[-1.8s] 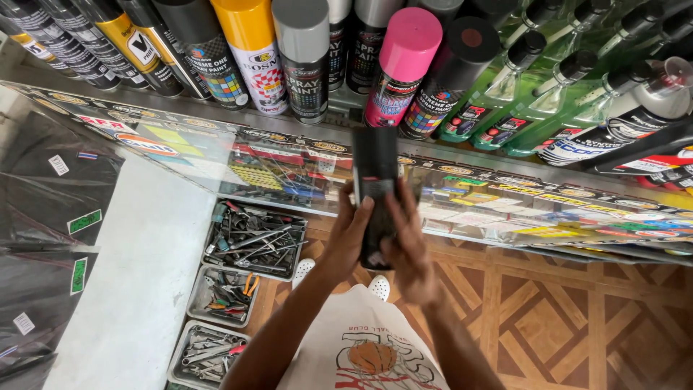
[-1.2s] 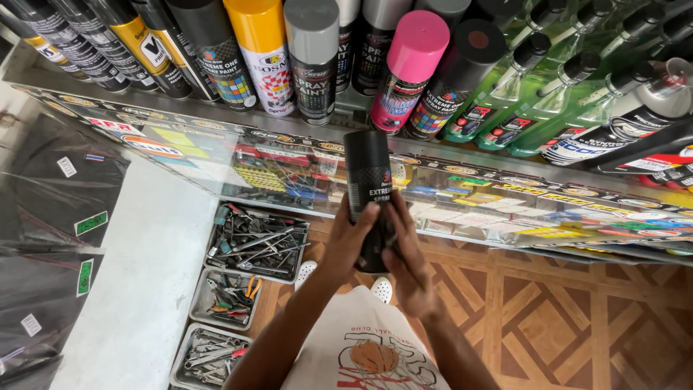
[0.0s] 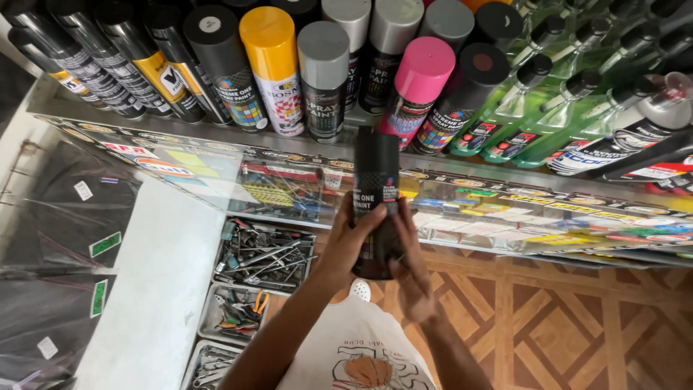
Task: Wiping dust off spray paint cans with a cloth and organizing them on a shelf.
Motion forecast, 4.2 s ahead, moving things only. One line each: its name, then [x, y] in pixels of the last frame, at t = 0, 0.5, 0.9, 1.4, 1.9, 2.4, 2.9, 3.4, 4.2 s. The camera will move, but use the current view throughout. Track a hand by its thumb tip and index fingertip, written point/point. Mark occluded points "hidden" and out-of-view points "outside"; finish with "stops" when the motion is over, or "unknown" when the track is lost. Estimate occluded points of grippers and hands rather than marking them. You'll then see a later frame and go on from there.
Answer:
black spray paint can with red dot on cap: [376, 204] [415, 225] [417, 225] [411, 230] [405, 219] [393, 216] [361, 215] [337, 208] [411, 220]
dark wiping cloth: [394, 236] [448, 208] [448, 214] [441, 238] [429, 227] [418, 224] [411, 253] [397, 261] [489, 220]
left hand: [396, 207]/[383, 192] [420, 231]/[421, 212] [436, 250]/[420, 221] [412, 237]/[407, 215] [399, 220]/[395, 198] [399, 225]/[391, 205] [369, 222]/[365, 209] [347, 214]/[343, 198] [422, 234]/[421, 213]
right hand: [396, 259]/[390, 214] [441, 226]/[439, 190] [439, 222]/[423, 202] [435, 261]/[424, 223] [420, 249]/[432, 196] [409, 259]/[420, 200] [409, 271]/[390, 241] [366, 268]/[376, 273] [491, 225]/[496, 200]

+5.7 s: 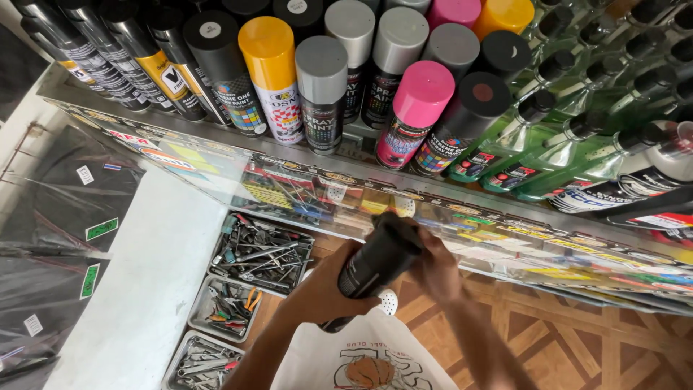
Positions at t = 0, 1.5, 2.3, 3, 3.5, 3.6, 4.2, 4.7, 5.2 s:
black spray paint can with red dot on cap: [371, 271] [374, 273] [406, 228] [387, 164] [378, 128] [374, 112] [364, 88] [367, 83] [365, 89]
black spray paint can with silver cap: [390, 67] [390, 67] [390, 67] [390, 67] [390, 67] [390, 67] [390, 67] [394, 56] [399, 44]
dark wiping cloth: [398, 225] [416, 290] [416, 249] [482, 165] [428, 105] [425, 96] [422, 113] [424, 101] [443, 70]
left hand: [370, 305]/[367, 255] [369, 293]/[391, 257] [412, 293]/[391, 214] [376, 216]/[372, 140] [379, 178]/[361, 98] [369, 168]/[343, 93] [352, 117]/[348, 64] [355, 104]/[352, 63] [349, 97]/[350, 62]
right hand: [424, 230]/[389, 219] [415, 307]/[403, 296] [407, 252]/[411, 200] [438, 188]/[442, 104] [410, 126]/[377, 61] [409, 118]/[377, 56] [396, 91]/[396, 61] [392, 79]/[381, 28] [415, 48]/outside

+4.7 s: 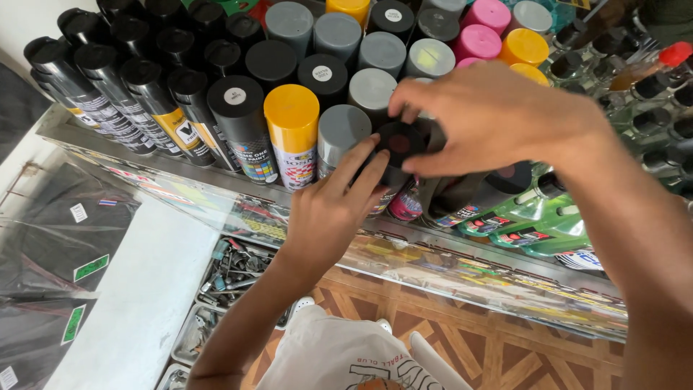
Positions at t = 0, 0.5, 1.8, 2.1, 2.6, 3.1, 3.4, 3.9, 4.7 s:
black spray paint can with silver cap: [417, 114] [418, 108] hidden [486, 289] [434, 275] [425, 292] [416, 283] [424, 286] [411, 293]
dark wiping cloth: [453, 190] [468, 149] hidden [555, 330] [486, 317] [512, 322] [418, 315] [439, 293] [420, 336]
left hand: [377, 184]/[379, 150] [372, 177]/[376, 148] [385, 228]/[396, 176] [451, 363]/[461, 275] [427, 323]/[429, 274] [430, 331]/[427, 289] [393, 298]/[411, 270] [399, 298]/[415, 268] [397, 307]/[408, 275]
right hand: [419, 165]/[408, 112] [440, 126]/[418, 72] unknown

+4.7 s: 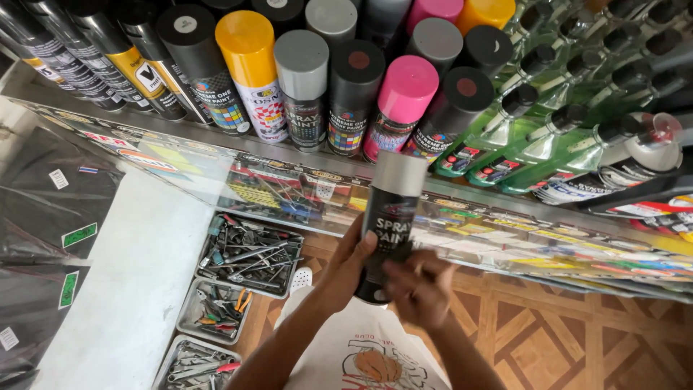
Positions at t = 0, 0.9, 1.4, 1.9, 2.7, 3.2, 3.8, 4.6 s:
black spray paint can with silver cap: [389, 229] [396, 233] [399, 225] [403, 232] [423, 251] [429, 260] [414, 246] [409, 253]
dark wiping cloth: [396, 263] [409, 271] [410, 244] [414, 242] [449, 246] [465, 248] [438, 236] [411, 284]
left hand: [371, 234]/[384, 210] [400, 226]/[390, 209] [387, 227]/[396, 206] [394, 237]/[405, 214] [429, 274]/[426, 240] [422, 265]/[431, 244] [402, 248]/[414, 232] [416, 262]/[414, 236]
right hand: [391, 277]/[389, 266] [402, 294]/[400, 281] [414, 258]/[408, 247] [408, 267]/[413, 249] [437, 267]/[445, 247] [420, 299]/[462, 242] [414, 317]/[435, 240] [388, 344]/[410, 286]

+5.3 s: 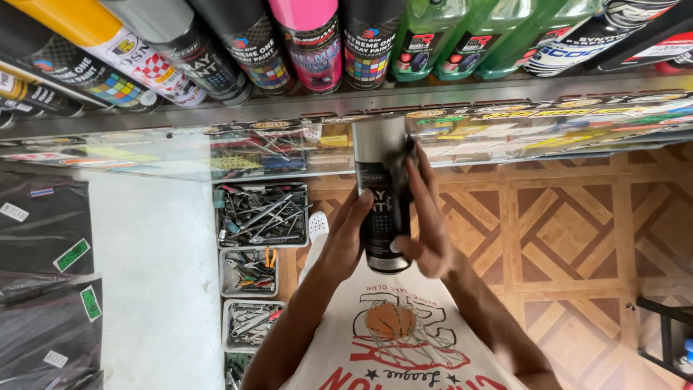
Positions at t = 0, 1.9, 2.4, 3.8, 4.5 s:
black spray paint can with silver cap: [383, 194] [298, 189] [305, 190] [371, 192] [363, 209]
dark wiping cloth: [402, 163] [365, 242] [363, 241] [392, 146] [397, 201]
left hand: [368, 193]/[383, 168] [326, 203]/[300, 149] [339, 198]/[314, 160] [384, 220]/[362, 195] [386, 232]/[357, 180]
right hand: [384, 234]/[399, 165] [442, 256]/[380, 210] [402, 271]/[370, 200] [361, 221]/[355, 178] [394, 219]/[393, 195]

